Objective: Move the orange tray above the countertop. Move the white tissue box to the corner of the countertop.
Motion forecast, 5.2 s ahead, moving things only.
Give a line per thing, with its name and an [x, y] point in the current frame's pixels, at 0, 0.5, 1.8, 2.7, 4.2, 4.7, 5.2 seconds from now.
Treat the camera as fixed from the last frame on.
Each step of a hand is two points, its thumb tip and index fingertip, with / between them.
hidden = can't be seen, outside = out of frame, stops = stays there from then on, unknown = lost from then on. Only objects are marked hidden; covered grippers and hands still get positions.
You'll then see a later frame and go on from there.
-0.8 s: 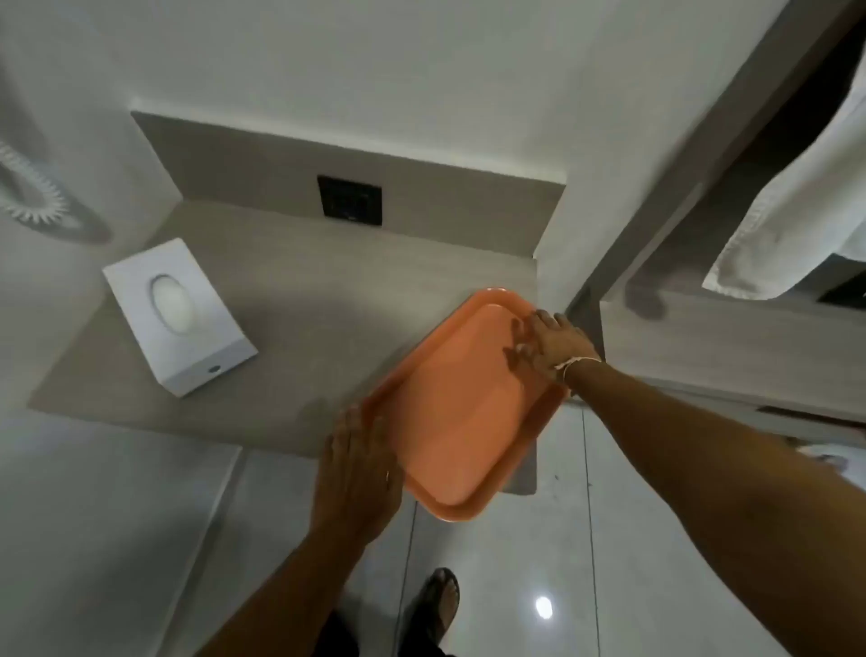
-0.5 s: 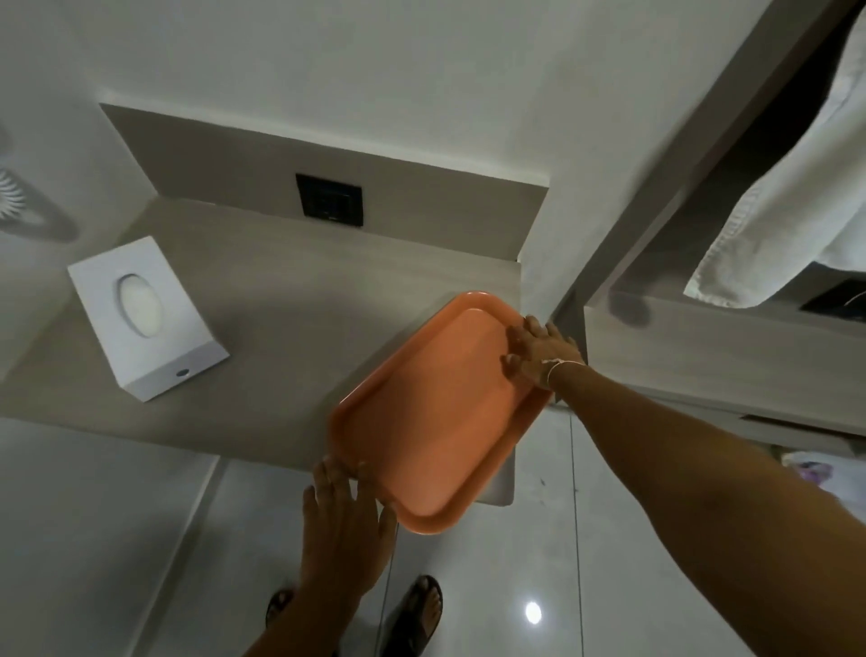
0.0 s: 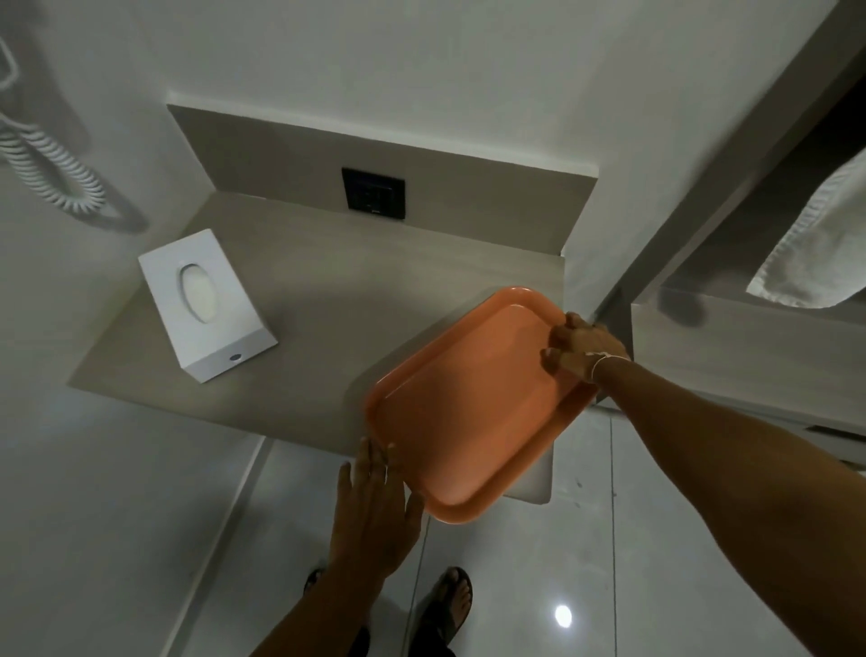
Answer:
orange plastic tray: [478, 404] [435, 357] [378, 276] [381, 264] stops
white tissue box: [204, 303] [204, 303] [204, 303] [204, 303] [173, 251] [180, 211] [170, 203]
left hand: [421, 484]/[389, 441] [333, 390]/[322, 350] [305, 261]/[303, 230] [328, 340]/[328, 292] [181, 284]/[163, 253] [178, 236]/[180, 209] [179, 243]/[186, 219]
right hand: [543, 357]/[551, 348] [516, 322]/[528, 317] [436, 294]/[461, 278] [373, 342]/[403, 307] [202, 269]/[221, 238] [215, 243]/[234, 219] [206, 246]/[220, 217]

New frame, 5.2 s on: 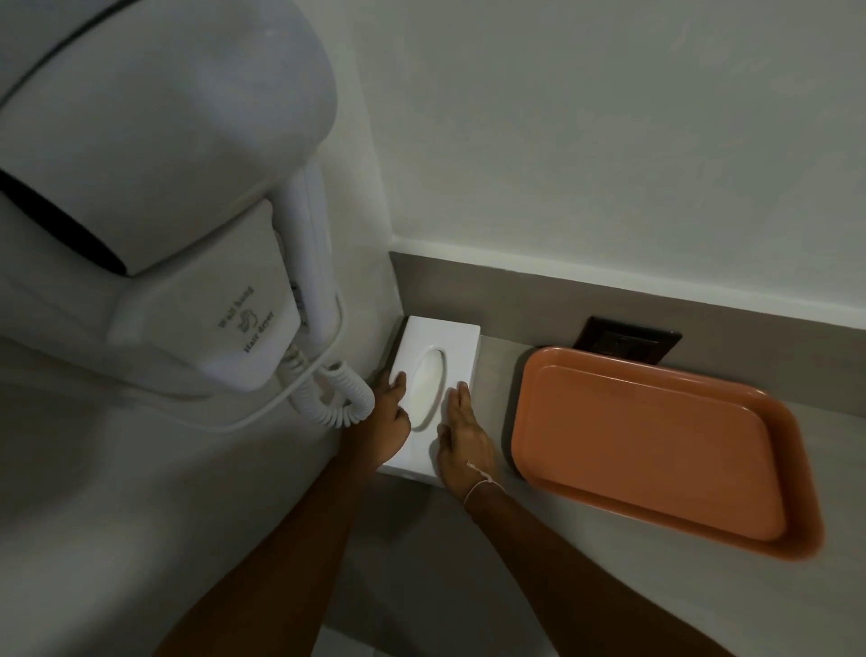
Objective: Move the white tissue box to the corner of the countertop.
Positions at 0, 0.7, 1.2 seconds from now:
white tissue box: [428, 396] [417, 417] [417, 417]
left hand: [397, 411]/[399, 376] [409, 561]/[384, 523] [409, 563]/[383, 525]
right hand: [444, 427]/[453, 386] [460, 547]/[451, 480] [443, 520]/[430, 454]

